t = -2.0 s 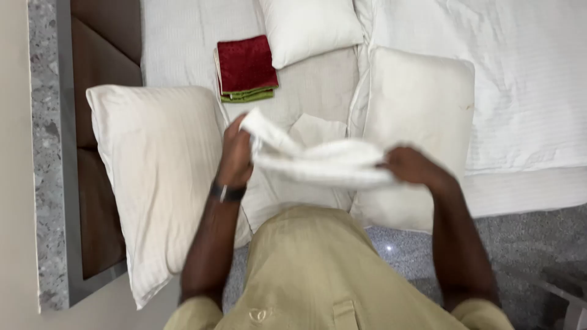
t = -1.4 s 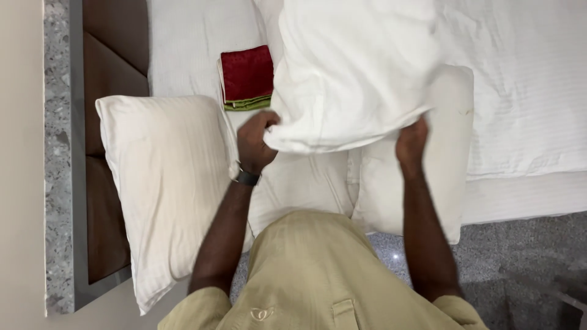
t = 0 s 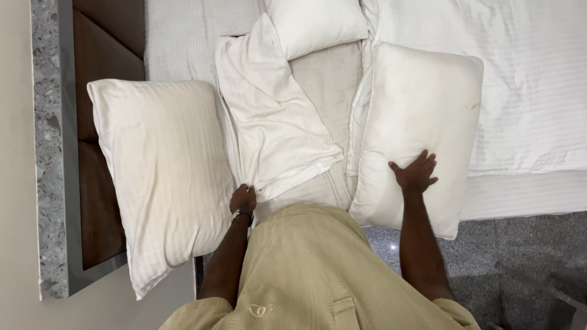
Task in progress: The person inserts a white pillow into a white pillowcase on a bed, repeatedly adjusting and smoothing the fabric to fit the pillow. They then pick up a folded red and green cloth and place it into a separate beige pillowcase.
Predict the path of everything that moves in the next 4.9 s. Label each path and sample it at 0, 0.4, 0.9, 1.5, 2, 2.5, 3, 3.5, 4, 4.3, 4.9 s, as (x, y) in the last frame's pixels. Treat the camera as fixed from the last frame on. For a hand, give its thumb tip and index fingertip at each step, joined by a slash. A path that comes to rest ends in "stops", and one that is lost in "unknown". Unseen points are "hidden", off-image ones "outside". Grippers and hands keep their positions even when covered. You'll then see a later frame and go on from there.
white striped pillowcase: (273, 119) (272, 109) (274, 112) (266, 96) (254, 89) (264, 92) (265, 94) (260, 86) (261, 86) (251, 85) (255, 88)
plain white pillow: (418, 139) (422, 141) (418, 141) (357, 179) (347, 180) (339, 185) (210, 234) (295, 243) (338, 239) (321, 253) (323, 231)
left hand: (253, 187)/(247, 188) (257, 166)/(257, 172) (281, 171)/(272, 171) (259, 146)/(261, 149) (257, 131)/(266, 141) (250, 159)/(251, 168) (259, 140)/(254, 154) (282, 118)/(281, 131) (300, 127)/(296, 137) (310, 138)/(306, 141) (289, 148)/(289, 126)
right hand: (387, 163)/(428, 150) (388, 157)/(425, 148) (400, 151)/(404, 156) (387, 221)/(389, 220) (397, 139)/(413, 133) (393, 127)/(401, 143) (371, 167)/(390, 185) (352, 201)/(376, 209) (338, 219)/(362, 214) (321, 208)/(347, 203) (307, 161)/(319, 138)

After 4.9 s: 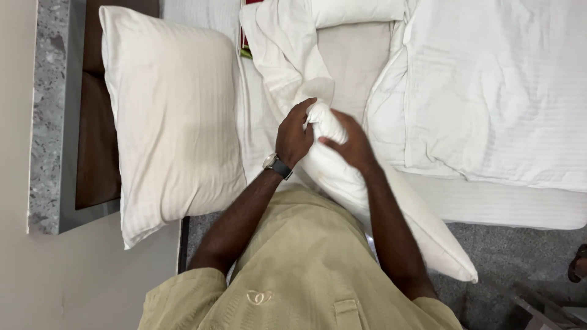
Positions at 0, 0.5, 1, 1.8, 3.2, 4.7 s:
white striped pillowcase: (287, 50) (298, 76) (302, 87) (295, 90) (283, 79) (279, 76)
plain white pillow: (378, 191) (372, 194) (375, 202) (353, 195) (363, 165) (358, 171)
left hand: (309, 123)/(314, 99) (326, 169)/(335, 163) (325, 178)/(332, 154) (314, 183)/(317, 163) (299, 132)/(297, 127) (316, 138)/(314, 137)
right hand: (323, 140)/(339, 119) (309, 163)/(329, 129) (328, 166)/(333, 149) (381, 168)/(384, 184) (357, 182)/(380, 168) (316, 146)/(325, 109)

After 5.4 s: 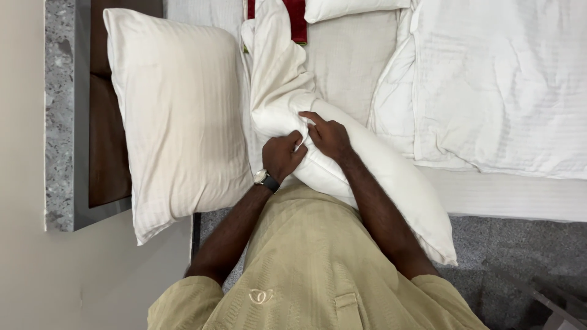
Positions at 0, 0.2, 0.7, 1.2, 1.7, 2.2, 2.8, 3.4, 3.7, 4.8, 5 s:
white striped pillowcase: (278, 78) (276, 82) (286, 102) (295, 109) (291, 107) (287, 106) (304, 47) (277, 76) (274, 85) (272, 96) (272, 98)
plain white pillow: (362, 170) (362, 170) (362, 171) (365, 170) (356, 167) (351, 162) (420, 122) (357, 153) (346, 155) (342, 145) (343, 144)
left hand: (303, 147)/(298, 146) (304, 155)/(299, 154) (311, 178)/(305, 178) (321, 189)/(313, 187) (315, 182)/(308, 181) (313, 182)/(307, 181) (313, 130)/(298, 100) (307, 129)/(304, 112) (282, 142)/(283, 128) (308, 163)/(309, 156) (308, 158)/(310, 146)
right hand: (309, 125)/(303, 114) (308, 122)/(300, 112) (342, 127)/(336, 121) (369, 136)/(369, 131) (372, 144)/(376, 148) (385, 143)/(384, 142) (375, 152)/(370, 153) (334, 185)/(335, 172) (337, 164)/(341, 152) (313, 132)/(306, 121) (314, 131)/(306, 123)

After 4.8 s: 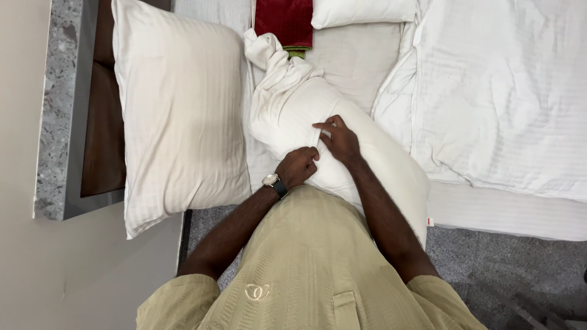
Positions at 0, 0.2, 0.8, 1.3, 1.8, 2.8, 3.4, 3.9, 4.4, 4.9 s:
white striped pillowcase: (284, 99) (284, 100) (306, 114) (318, 97) (330, 59) (421, 28) (426, 56) (432, 59) (404, 71) (397, 62)
plain white pillow: (349, 151) (349, 151) (352, 157) (364, 147) (345, 142) (395, 108) (396, 116) (386, 127) (371, 127) (371, 118)
left hand: (314, 167)/(315, 160) (314, 162)/(318, 150) (282, 129)/(266, 132) (319, 141)/(294, 109) (320, 159)/(304, 129) (366, 86)/(354, 71) (383, 92)/(365, 81) (401, 123)/(388, 100) (367, 121)/(346, 87) (360, 107)/(342, 80)
right hand: (321, 137)/(315, 126) (322, 136)/(316, 128) (347, 171)/(347, 164) (336, 159)/(335, 143) (366, 107)/(372, 102) (474, 97)/(494, 79) (444, 144)/(445, 144) (433, 105)/(434, 93) (390, 131)/(386, 124) (422, 109)/(426, 92)

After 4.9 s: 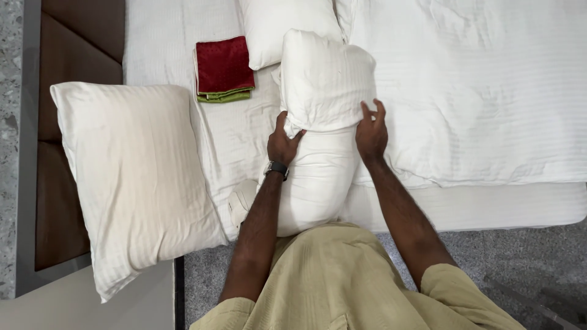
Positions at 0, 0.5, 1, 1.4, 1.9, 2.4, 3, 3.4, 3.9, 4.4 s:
white striped pillowcase: (327, 82) (321, 82) (303, 98) (293, 91) (352, 69) (319, 65) (299, 68) (291, 78) (300, 95) (262, 98)
plain white pillow: (318, 138) (316, 134) (304, 143) (294, 139) (332, 153) (315, 143) (300, 139) (296, 139) (300, 154) (282, 157)
left hand: (306, 130)/(283, 108) (294, 127)/(288, 121) (270, 134)/(265, 134) (267, 161)/(245, 153) (279, 150)/(283, 139) (284, 154)/(279, 139) (258, 186)/(249, 170) (261, 193)/(267, 174) (271, 147)/(271, 134) (272, 158)/(264, 158)
right hand: (365, 119)/(361, 104) (355, 116)/(354, 109) (343, 161)/(341, 158) (342, 156)/(340, 160) (337, 154)/(356, 167) (270, 160)/(273, 161) (281, 86)/(281, 80) (282, 144)/(282, 144) (289, 156)/(292, 155) (345, 139)/(342, 137)

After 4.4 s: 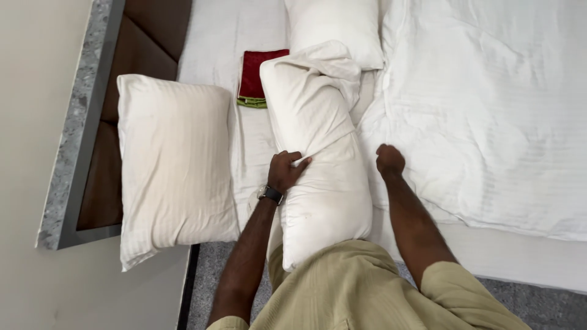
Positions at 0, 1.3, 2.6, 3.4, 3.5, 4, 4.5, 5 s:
white striped pillowcase: (310, 103) (357, 102) (465, 78) (315, 90) (317, 93) (301, 92) (322, 106) (296, 103)
plain white pillow: (319, 160) (346, 158) (438, 125) (339, 137) (339, 142) (320, 142) (339, 151) (315, 146)
left hand: (310, 160)/(302, 159) (362, 179)/(358, 178) (381, 195)/(362, 172) (339, 195)/(325, 181) (345, 201)/(328, 182) (302, 163)/(294, 145) (332, 175)/(329, 177) (303, 167)/(295, 165)
right hand: (382, 155)/(379, 153) (383, 163)/(385, 168) (425, 171)/(434, 180) (401, 144)/(407, 151) (397, 147)/(402, 158) (357, 197)/(371, 222) (350, 182)/(360, 203) (308, 178)/(318, 191)

